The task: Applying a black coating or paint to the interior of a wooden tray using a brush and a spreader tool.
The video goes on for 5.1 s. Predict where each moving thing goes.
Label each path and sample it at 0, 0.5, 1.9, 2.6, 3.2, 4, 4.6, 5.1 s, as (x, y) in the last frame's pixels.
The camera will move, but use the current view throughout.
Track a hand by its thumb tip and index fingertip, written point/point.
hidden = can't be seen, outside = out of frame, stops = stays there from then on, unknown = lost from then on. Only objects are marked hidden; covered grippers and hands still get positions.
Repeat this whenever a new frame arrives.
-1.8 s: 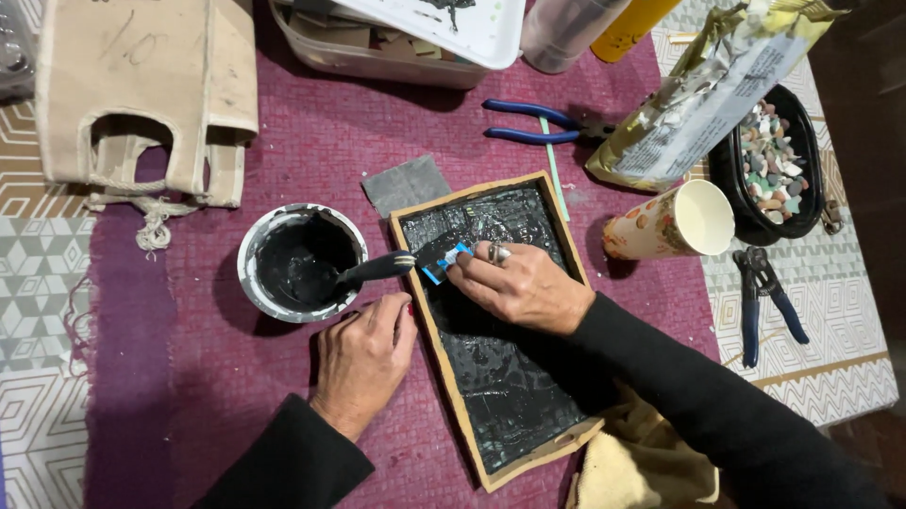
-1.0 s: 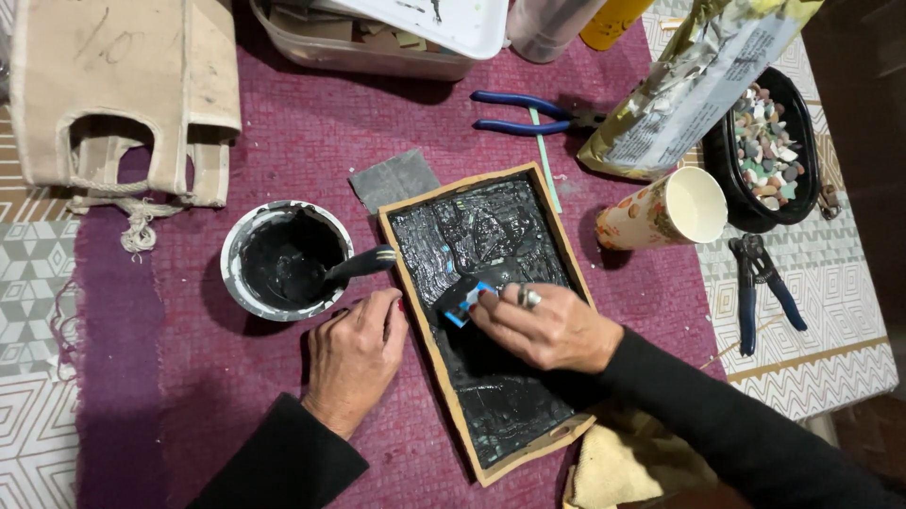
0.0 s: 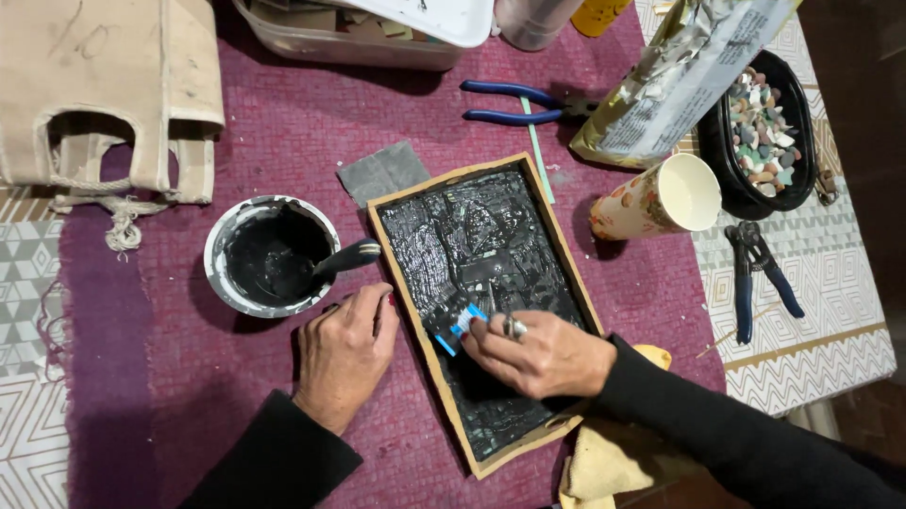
blue plastic spreader card: (456, 324) (486, 383) (495, 427) (542, 290) (530, 268) (516, 230) (487, 201) (492, 201)
left hand: (382, 301)/(389, 293) (378, 302)/(380, 288) (380, 307)/(382, 297) (450, 446)/(429, 448) (474, 487)/(467, 455) (459, 498)/(466, 462) (397, 404)/(398, 401) (408, 340)/(408, 340)
right hand: (473, 348)/(464, 342) (513, 409)/(494, 394) (525, 459)/(502, 443) (570, 302)/(561, 286) (567, 284)/(554, 267) (547, 229)/(532, 216) (510, 198)/(500, 184) (511, 186)/(505, 179)

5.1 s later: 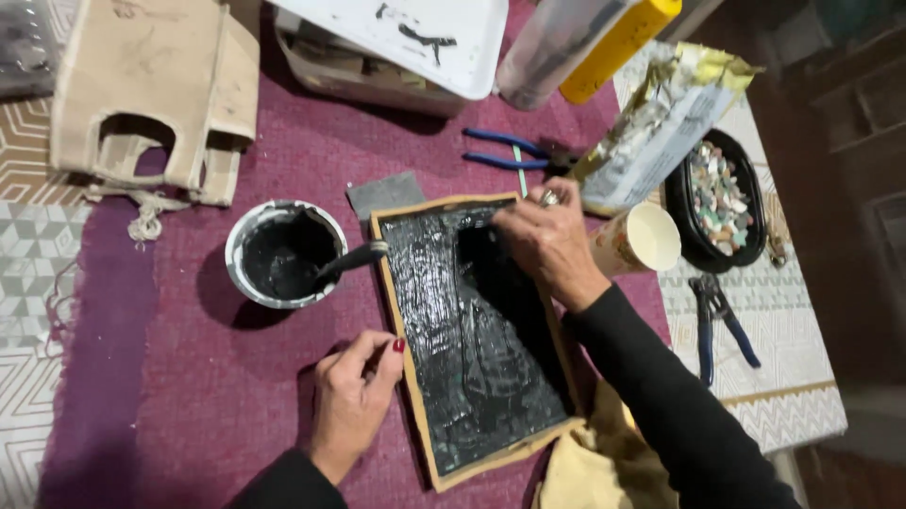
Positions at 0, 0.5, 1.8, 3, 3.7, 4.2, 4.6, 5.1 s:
blue plastic spreader card: (486, 228) (500, 218) (502, 206) (502, 245) (499, 220) (501, 206) (500, 220) (505, 229)
right hand: (503, 215)/(498, 209) (518, 213)/(510, 212) (517, 203)/(516, 203) (519, 264)/(517, 254) (513, 236)/(515, 230) (515, 218)/(515, 215) (513, 229)/(515, 223) (519, 246)/(516, 236)

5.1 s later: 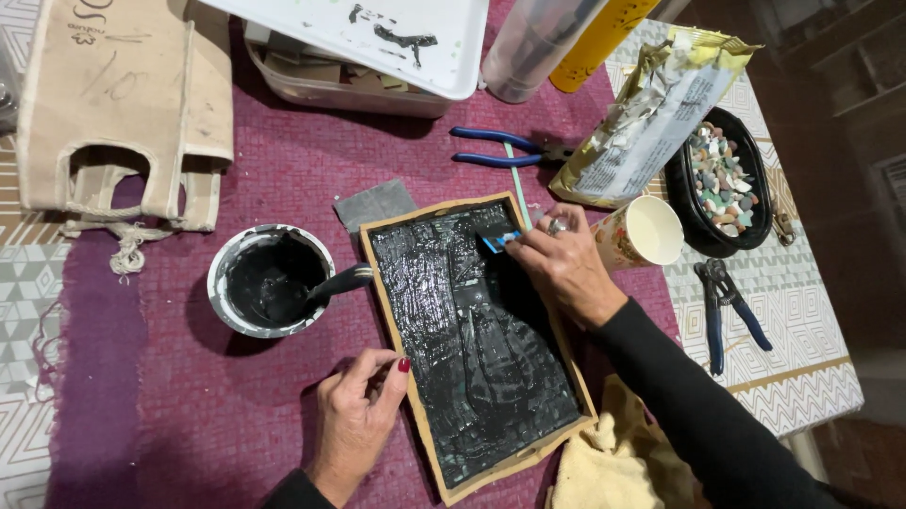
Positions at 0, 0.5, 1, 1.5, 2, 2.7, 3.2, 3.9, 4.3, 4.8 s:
blue plastic spreader card: (497, 238) (489, 229) (482, 249) (468, 243) (449, 232) (484, 228) (509, 275) (481, 243) (487, 271) (459, 250)
right hand: (513, 254)/(509, 244) (505, 239)/(504, 231) (495, 262)/(492, 253) (478, 260)/(474, 251) (461, 251)/(455, 240) (500, 238)/(497, 231) (521, 296)/(516, 282) (505, 246)/(500, 240) (505, 284)/(498, 273) (483, 253)/(475, 244)

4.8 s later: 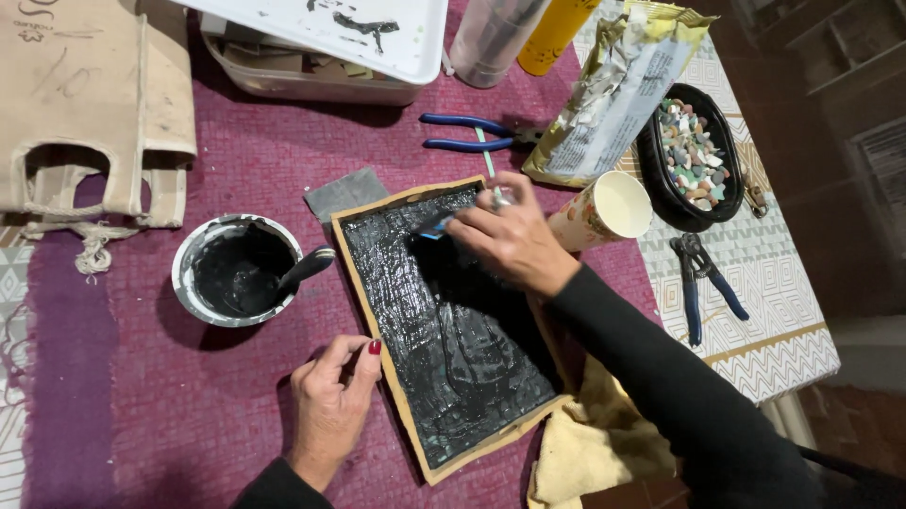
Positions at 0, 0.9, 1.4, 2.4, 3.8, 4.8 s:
blue plastic spreader card: (433, 228) (479, 280) (487, 269) (516, 344) (507, 307) (513, 303)
right hand: (456, 230)/(448, 221) (499, 296)/(490, 281) (503, 278)/(498, 269) (529, 371)/(521, 355) (518, 335)/(514, 318) (523, 331)/(521, 316)

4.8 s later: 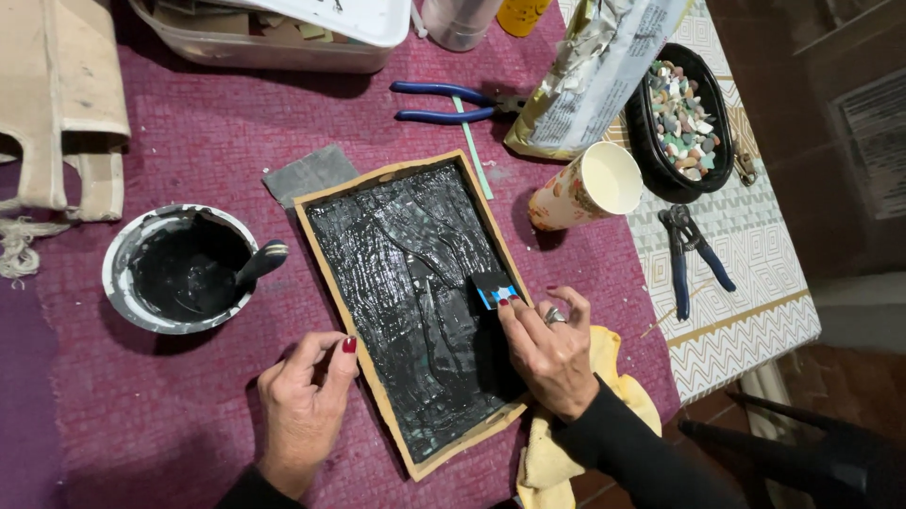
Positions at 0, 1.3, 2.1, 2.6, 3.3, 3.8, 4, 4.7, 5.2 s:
blue plastic spreader card: (494, 290) (485, 265) (495, 335) (496, 358) (472, 218) (453, 205) (435, 161) (361, 192) (405, 214)
wooden tray with black coating: (423, 307) (423, 307) (423, 307) (423, 307) (425, 327) (427, 315) (423, 308) (355, 340) (355, 373)
left hand: (352, 349)/(347, 346) (348, 347)/(345, 344) (350, 348)/(334, 361) (375, 442)/(335, 396) (480, 461)/(493, 450) (484, 451)/(487, 437) (487, 441)/(494, 410) (373, 500)/(376, 490) outside
right hand: (504, 319)/(502, 303) (503, 270)/(499, 265) (517, 365)/(506, 347) (545, 355)/(533, 348) (511, 235)/(499, 218) (488, 218)/(472, 198) (470, 170)/(451, 159) (390, 178)/(376, 174) (444, 209)/(425, 201)

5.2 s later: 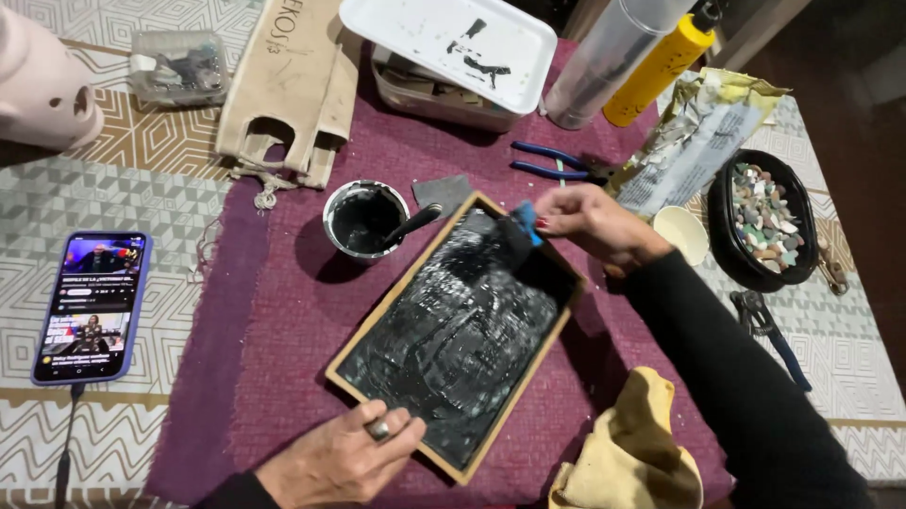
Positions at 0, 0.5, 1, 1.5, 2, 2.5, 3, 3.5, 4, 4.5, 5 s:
blue plastic spreader card: (520, 229) (643, 324) (586, 348) (446, 352) (442, 296) (439, 285) (437, 284) (442, 283) stops
wooden tray with black coating: (457, 336) (527, 360) (519, 350) stops
left hand: (397, 448)/(412, 431) (410, 361)/(413, 361) (391, 328)/(413, 309) (387, 301)/(411, 296) stops
right hand: (549, 230)/(537, 222) (668, 336)/(655, 323) (619, 362)/(609, 321) (474, 363)/(458, 367) (467, 305)/(454, 308) (459, 297)/(452, 298) (453, 295)/(456, 300) (465, 293)/(459, 296) stops

